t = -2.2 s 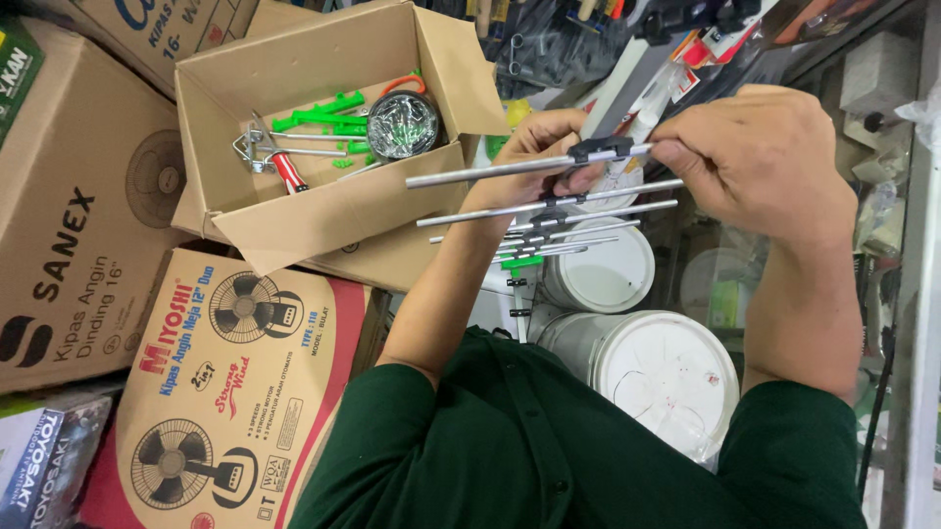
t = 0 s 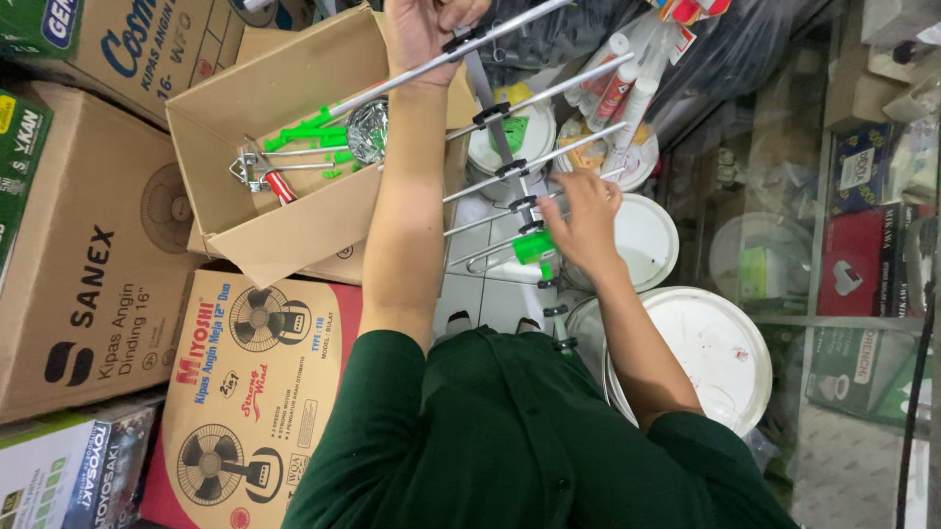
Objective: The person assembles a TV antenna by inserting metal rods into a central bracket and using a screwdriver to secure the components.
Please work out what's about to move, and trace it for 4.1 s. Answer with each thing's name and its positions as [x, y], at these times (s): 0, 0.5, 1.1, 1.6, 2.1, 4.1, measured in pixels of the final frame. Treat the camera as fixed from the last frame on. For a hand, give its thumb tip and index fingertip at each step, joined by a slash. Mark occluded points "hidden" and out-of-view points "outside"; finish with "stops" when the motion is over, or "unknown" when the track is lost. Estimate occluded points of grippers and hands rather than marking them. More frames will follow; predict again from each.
TV antenna with metal rods and green box: [513, 170] [537, 183] [588, 181] [596, 183] [580, 200] [537, 195]
left hand: outside/[425, 1] outside/[492, 15] [403, 39]/[420, 39] [496, 239]/[485, 221] [487, 246]/[523, 252] [516, 267]/[534, 253]
right hand: [544, 202]/[555, 181] [535, 209]/[547, 202] [582, 170]/[596, 167] [593, 163]/[610, 163] [577, 180]/[594, 176] outside

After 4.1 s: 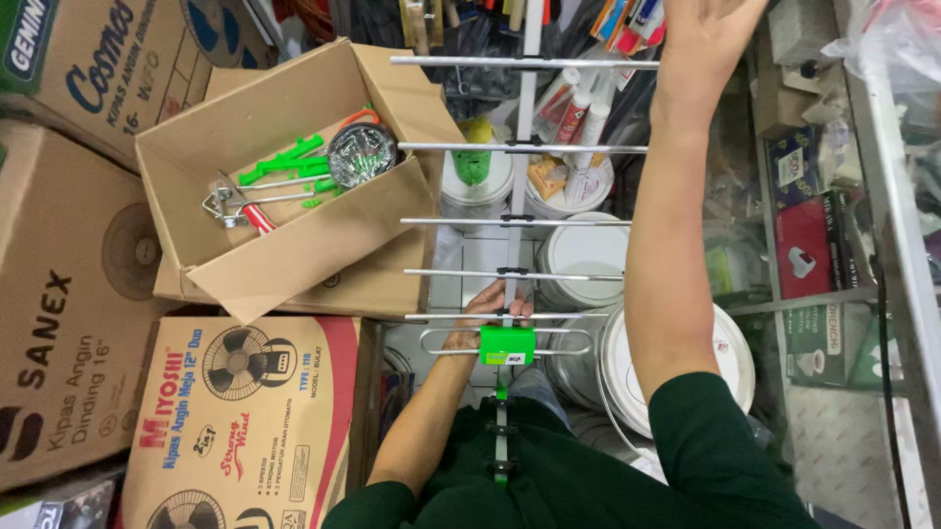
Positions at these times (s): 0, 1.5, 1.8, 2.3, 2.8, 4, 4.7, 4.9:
TV antenna with metal rods and green box: [516, 223] [541, 207] [536, 210] [536, 210] [537, 213] [536, 213] [544, 215] [546, 213]
left hand: [502, 298]/[519, 282] [511, 298]/[525, 287] [510, 301]/[525, 294] [511, 302]/[525, 292] [511, 303]/[525, 298] [512, 303]/[528, 300] [517, 302]/[534, 294] [516, 302]/[536, 290]

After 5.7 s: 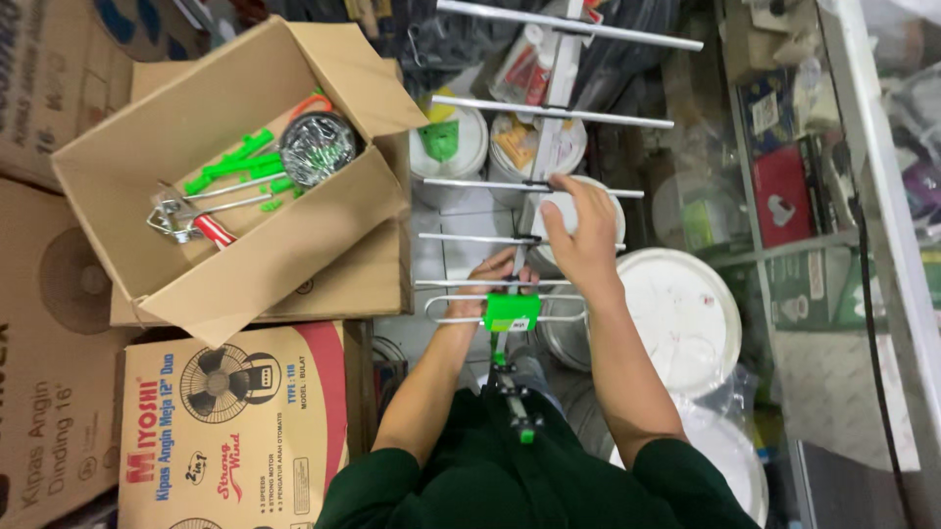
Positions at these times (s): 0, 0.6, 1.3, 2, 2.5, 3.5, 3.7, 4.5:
TV antenna with metal rods and green box: [535, 188] [557, 200] [544, 217] [509, 248] [496, 266] [364, 348] [316, 354] [258, 372]
left hand: [509, 268]/[527, 257] [524, 264]/[537, 244] [399, 218]/[317, 166] [519, 259]/[472, 196] [500, 269]/[490, 233] [308, 363]/[305, 337] [251, 381]/[252, 351] [209, 402]/[227, 370]
right hand: [549, 208]/[564, 181] [563, 163]/[564, 141] [518, 234]/[531, 210] [500, 278]/[502, 269] [493, 300]/[493, 284] [460, 328]/[443, 306] [468, 294]/[452, 289] [242, 207]/[239, 208]

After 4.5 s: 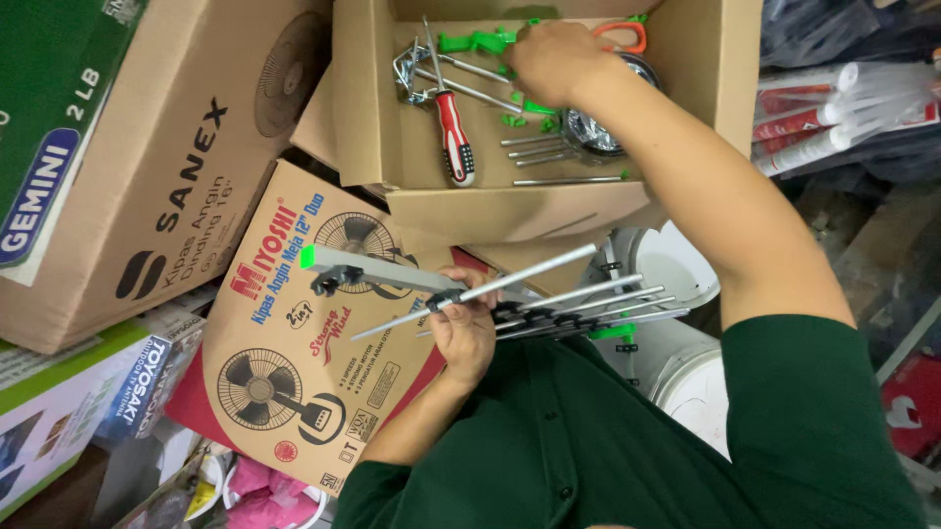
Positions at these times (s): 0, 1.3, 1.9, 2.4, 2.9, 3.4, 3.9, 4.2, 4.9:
TV antenna with metal rods and green box: [503, 309] [506, 310] [498, 290] [522, 300] [673, 303] [823, 345] [864, 370] [874, 372] [885, 346]
short aluminium rod: hidden [518, 58] [524, 88] [743, 134] outside outside outside outside outside
left hand: [449, 310]/[462, 276] [455, 313]/[466, 279] [460, 303]/[469, 274] [493, 307]/[496, 280] [685, 295]/[684, 270] [844, 317]/[842, 286] [916, 336]/[922, 307] [927, 339]/outside [927, 320]/[936, 284]
right hand: [530, 80]/[520, 72] [531, 148]/[538, 131] [513, 66]/[519, 54] unknown

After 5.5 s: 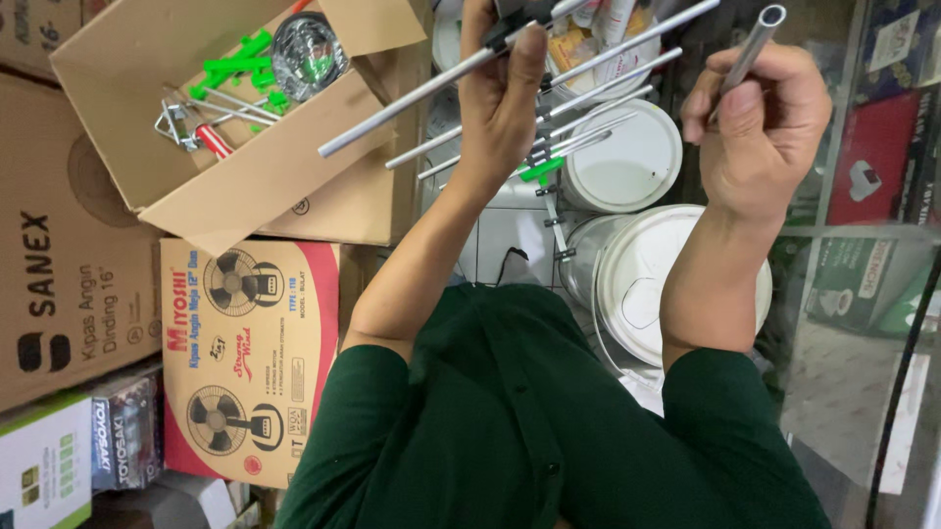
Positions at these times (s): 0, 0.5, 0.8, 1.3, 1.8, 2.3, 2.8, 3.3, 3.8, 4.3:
TV antenna with metal rods and green box: [540, 96] [497, 146] [495, 159] [486, 177] [504, 184] [526, 199] [496, 230] [456, 243] [419, 246] [425, 230]
short aluminium rod: [744, 62] [594, 101] [519, 68] outside [588, 19] [699, 7] [686, 54] [638, 124] [593, 98] [607, 102]
left hand: [533, 40]/[530, 11] [528, 74]/[526, 21] [536, 92]/[537, 35] [528, 117]/[535, 72] [544, 118]/[543, 61] [580, 129]/[578, 57] [585, 309]/[487, 278] [558, 146]/outside [483, 141]/outside [479, 101]/outside
right hand: [743, 99]/[725, 74] [656, 112]/[667, 64] [558, 56]/outside outside [590, 19]/outside [631, 46]/outside [616, 81]/outside [590, 141]/[590, 42] [537, 120]/[557, 89] [500, 102]/[526, 92]

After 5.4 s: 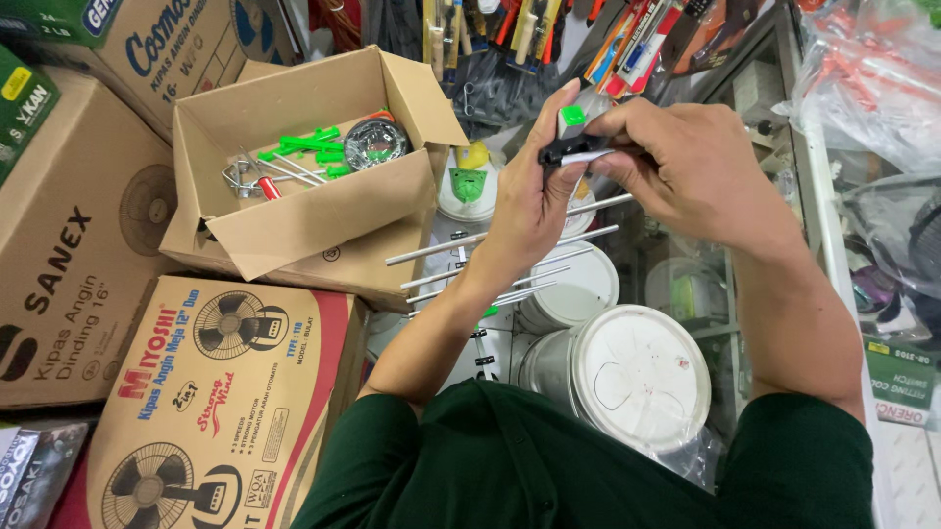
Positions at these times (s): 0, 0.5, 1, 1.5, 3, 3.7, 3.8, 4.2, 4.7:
short aluminium rod: [640, 151] [642, 158] [649, 163] [651, 166] [595, 166] [566, 172] [564, 175] [560, 173] [575, 165]
left hand: [583, 157]/[563, 91] [585, 175]/[565, 102] [590, 170]/[572, 100] [588, 167]/[571, 104] [578, 163]/[567, 119] [573, 173]/[566, 138] [575, 175]/[569, 140] [579, 175]/[576, 152] [574, 166]/[586, 141]
right hand: [595, 165]/[602, 134] [615, 181]/[623, 151] [627, 171]/[639, 159] [620, 171]/[639, 166] [627, 178]/[625, 159] [611, 189]/[609, 167] [609, 190]/[610, 171] [613, 182]/[614, 184] [722, 164]/[704, 145]

